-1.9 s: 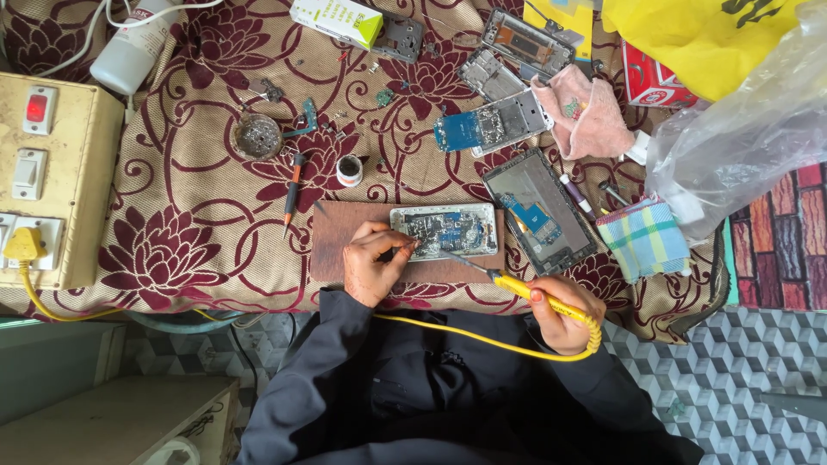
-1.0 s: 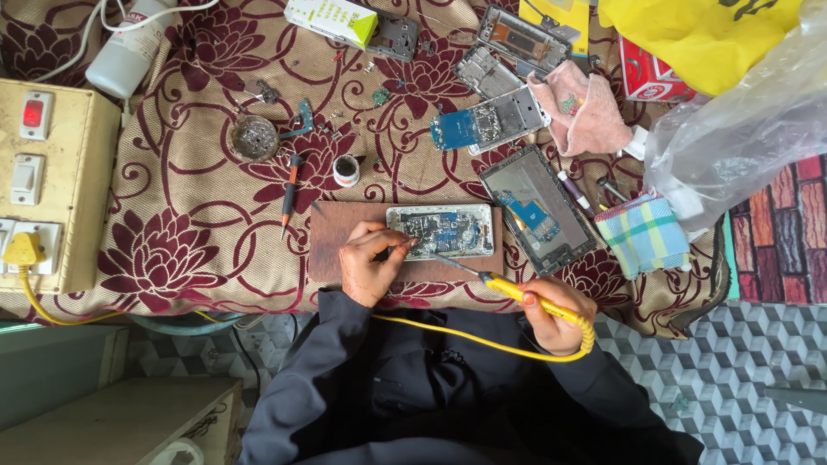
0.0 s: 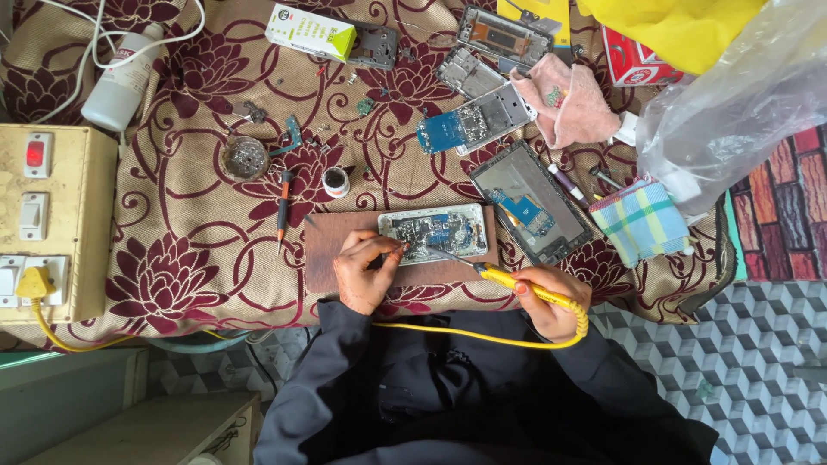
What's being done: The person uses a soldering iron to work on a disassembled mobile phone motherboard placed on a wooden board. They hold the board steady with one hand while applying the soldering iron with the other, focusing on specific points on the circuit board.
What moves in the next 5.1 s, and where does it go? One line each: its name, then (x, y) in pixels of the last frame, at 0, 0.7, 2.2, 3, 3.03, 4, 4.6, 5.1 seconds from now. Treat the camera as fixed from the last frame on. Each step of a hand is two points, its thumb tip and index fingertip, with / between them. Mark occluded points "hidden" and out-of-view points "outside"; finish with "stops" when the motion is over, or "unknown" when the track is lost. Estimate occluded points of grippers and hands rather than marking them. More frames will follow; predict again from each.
right hand: (517, 281)/(520, 269) (516, 275)/(519, 267) (512, 277)/(515, 266) (506, 284)/(510, 272) (506, 284)/(509, 272) (504, 271)/(506, 260) stops

